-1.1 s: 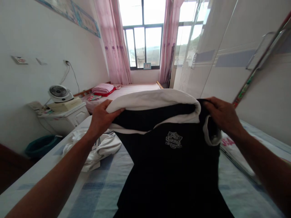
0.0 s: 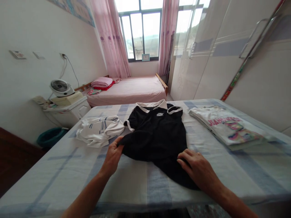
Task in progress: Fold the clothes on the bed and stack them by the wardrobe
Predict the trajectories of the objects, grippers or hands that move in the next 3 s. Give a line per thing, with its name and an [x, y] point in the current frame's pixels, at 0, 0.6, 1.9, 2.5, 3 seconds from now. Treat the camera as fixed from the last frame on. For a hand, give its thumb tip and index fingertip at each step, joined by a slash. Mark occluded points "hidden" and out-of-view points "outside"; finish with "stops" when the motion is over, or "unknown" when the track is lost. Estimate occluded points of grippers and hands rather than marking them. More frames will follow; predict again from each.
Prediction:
black polo shirt with white collar: [157, 138] [162, 135] [168, 139] [166, 136] [158, 92]
left hand: [128, 141]/[129, 138] [130, 139]/[131, 132] [125, 138]/[125, 139] [101, 141]/[103, 133] [106, 69]/[109, 65]
right hand: [181, 159]/[180, 160] [204, 129]/[199, 125] [214, 142]/[207, 135] [237, 135]/[231, 123] [208, 73]/[204, 66]

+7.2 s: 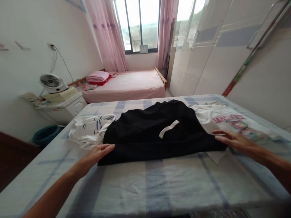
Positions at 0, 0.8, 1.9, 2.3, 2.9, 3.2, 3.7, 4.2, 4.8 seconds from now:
black polo shirt with white collar: [157, 134] [155, 139] [154, 132] [158, 142] [156, 148] [156, 148] [154, 144] [154, 145] [158, 150]
white T-shirt with bow print: [91, 129] [91, 129] [91, 129] [91, 129] [94, 129] [88, 131] [80, 131] stops
left hand: [115, 149]/[118, 148] [116, 158]/[117, 150] [105, 154]/[116, 146] [98, 164]/[109, 156] [77, 124]/[77, 121] [75, 124]/[77, 119] [129, 118]/[132, 114] [125, 111]/[127, 109] [117, 141]/[118, 136]
right hand: [214, 138]/[211, 136] [185, 131]/[186, 127] [212, 144]/[201, 139] [228, 156]/[216, 151] [198, 138]/[192, 133] [185, 126]/[180, 123] [163, 108]/[162, 106] [172, 100]/[171, 98] [203, 149]/[198, 140]

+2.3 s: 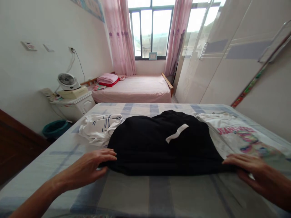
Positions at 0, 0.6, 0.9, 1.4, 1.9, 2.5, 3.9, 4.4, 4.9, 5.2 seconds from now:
black polo shirt with white collar: [164, 145] [160, 152] [160, 152] [158, 148] [159, 149] [164, 152] [164, 152] [164, 152] [166, 151] [169, 149]
white T-shirt with bow print: [100, 127] [103, 127] [98, 128] [92, 127] stops
left hand: [107, 159]/[117, 153] [89, 120]/[89, 118] [88, 120]/[90, 116] [136, 120]/[138, 116] [133, 112]/[135, 111] [125, 139]/[126, 135] [128, 144]/[129, 137] [107, 152]/[108, 148] [110, 149]/[111, 153] [118, 144]/[120, 149]
right hand: [237, 168]/[224, 162] [204, 146]/[198, 141] [192, 133]/[187, 129] [169, 114]/[169, 112] [179, 106]/[178, 104] [210, 158]/[205, 148] [194, 132]/[192, 125] [152, 149]/[147, 138] [144, 158]/[140, 147] [144, 158]/[140, 148]

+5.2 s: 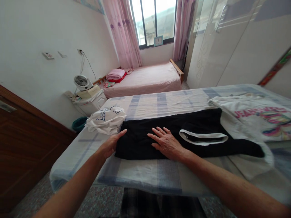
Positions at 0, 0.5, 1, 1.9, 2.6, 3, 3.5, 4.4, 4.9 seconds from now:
black polo shirt with white collar: [175, 134] [180, 135] [182, 134] [218, 133] [218, 136] [190, 116] [165, 84] [161, 124] [161, 124]
left hand: [128, 131]/[130, 136] [141, 134]/[139, 137] [155, 115]/[150, 111] [202, 151]/[201, 137] [193, 135]/[194, 130] [170, 97]/[170, 93] [140, 84]/[144, 81] [167, 142]/[167, 128] [159, 144]/[168, 138]
right hand: [153, 144]/[148, 135] [159, 138]/[154, 126] [189, 127]/[185, 119] [234, 119]/[230, 107] [190, 115]/[175, 119] [219, 73]/[207, 73] [198, 75]/[193, 71] [170, 125]/[171, 118] [195, 140]/[195, 139]

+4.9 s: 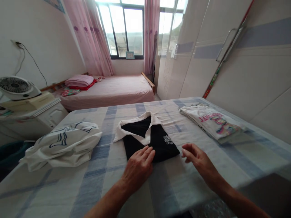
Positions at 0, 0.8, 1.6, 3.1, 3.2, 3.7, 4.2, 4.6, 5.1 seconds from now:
black polo shirt with white collar: [148, 138] [168, 115] [214, 118] [221, 118] stops
white T-shirt with bow print: [64, 145] [64, 145] [64, 145] [58, 150] [59, 148] [151, 191] [173, 175] [163, 177] [136, 192]
left hand: [148, 162]/[156, 152] [133, 141]/[135, 134] [132, 142]/[133, 140] [78, 128]/[75, 127] [68, 116]/[71, 118] [119, 77]/[119, 82] [154, 131]/[147, 121] [134, 144]/[137, 141] [93, 127]/[95, 120]
right hand: [181, 149]/[179, 148] [177, 111]/[179, 108] [234, 119]/[235, 122] unknown

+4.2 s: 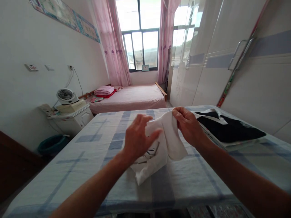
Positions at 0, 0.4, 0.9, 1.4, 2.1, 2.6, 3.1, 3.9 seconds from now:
white T-shirt with bow print: [157, 145] [151, 149] [135, 144] [132, 145] [142, 124] [142, 127] [138, 146] [147, 167]
left hand: [154, 126]/[149, 119] [140, 135]/[142, 135] [117, 119]/[118, 115] [108, 121]/[110, 116] [108, 80]/[112, 81] [97, 143]/[100, 146] [97, 165]/[93, 167] [78, 150]/[86, 152]
right hand: [174, 111]/[173, 115] [164, 126]/[161, 123] [153, 161]/[153, 140] [157, 137]/[154, 135] [175, 85]/[176, 83] unknown

